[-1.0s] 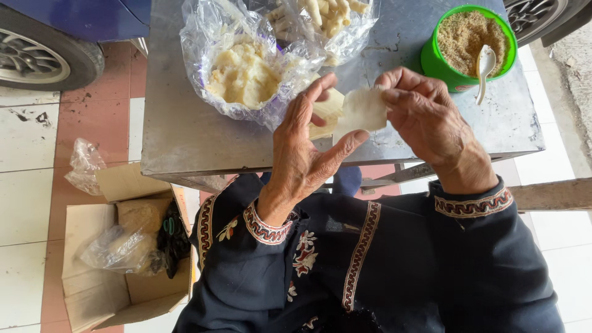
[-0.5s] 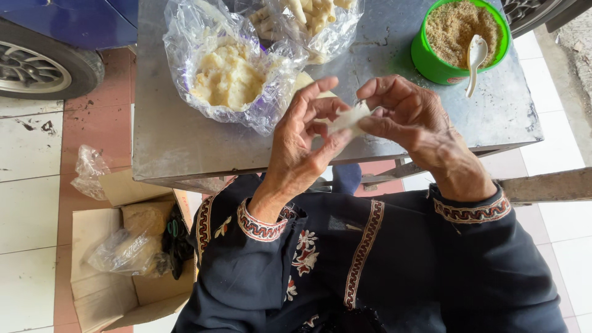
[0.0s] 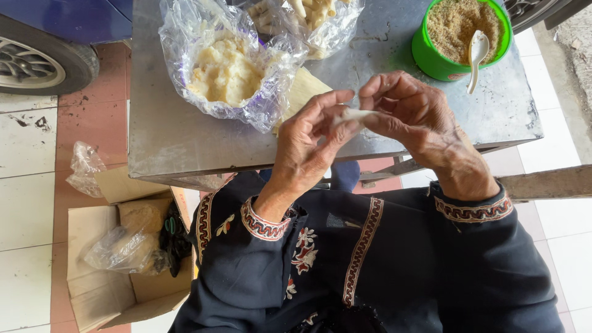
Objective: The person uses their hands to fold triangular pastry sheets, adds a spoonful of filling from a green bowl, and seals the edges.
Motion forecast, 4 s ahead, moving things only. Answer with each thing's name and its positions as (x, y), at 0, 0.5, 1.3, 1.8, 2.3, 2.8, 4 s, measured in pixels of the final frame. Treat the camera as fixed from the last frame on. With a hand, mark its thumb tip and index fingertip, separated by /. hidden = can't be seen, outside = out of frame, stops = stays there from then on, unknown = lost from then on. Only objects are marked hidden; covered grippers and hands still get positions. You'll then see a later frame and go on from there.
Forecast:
thin triangular pastry sheet: (354, 116) (373, 124) (381, 139) (389, 127) (369, 127) (367, 126) (365, 123)
left hand: (355, 128)/(348, 96) (359, 127)/(355, 98) (375, 143)/(363, 136) (363, 139)/(360, 132) (352, 137)/(352, 114) (348, 133)/(348, 115) (352, 149)/(348, 128)
right hand: (369, 123)/(366, 98) (372, 134)/(368, 120) (375, 147)/(386, 121) (404, 120)/(405, 104) (381, 101)/(389, 85) (392, 153)/(382, 140) (386, 153)/(383, 135)

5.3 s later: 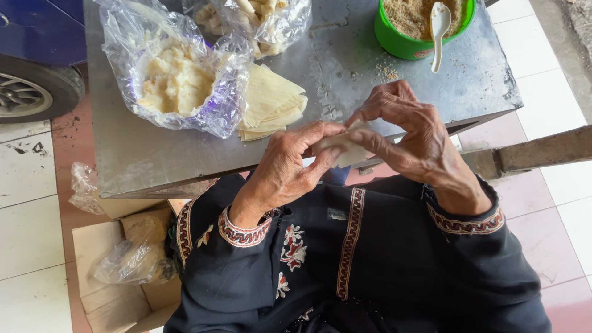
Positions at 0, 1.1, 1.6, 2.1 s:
thin triangular pastry sheet: (345, 148) (346, 118) hidden hidden
left hand: (341, 149)/(343, 126) (333, 135)/(336, 101) (331, 131)/(330, 109) (333, 131)/(333, 128)
right hand: (356, 138)/(356, 120) (375, 124)/(381, 111) (271, 111)/(243, 100) (209, 115)/(188, 109)

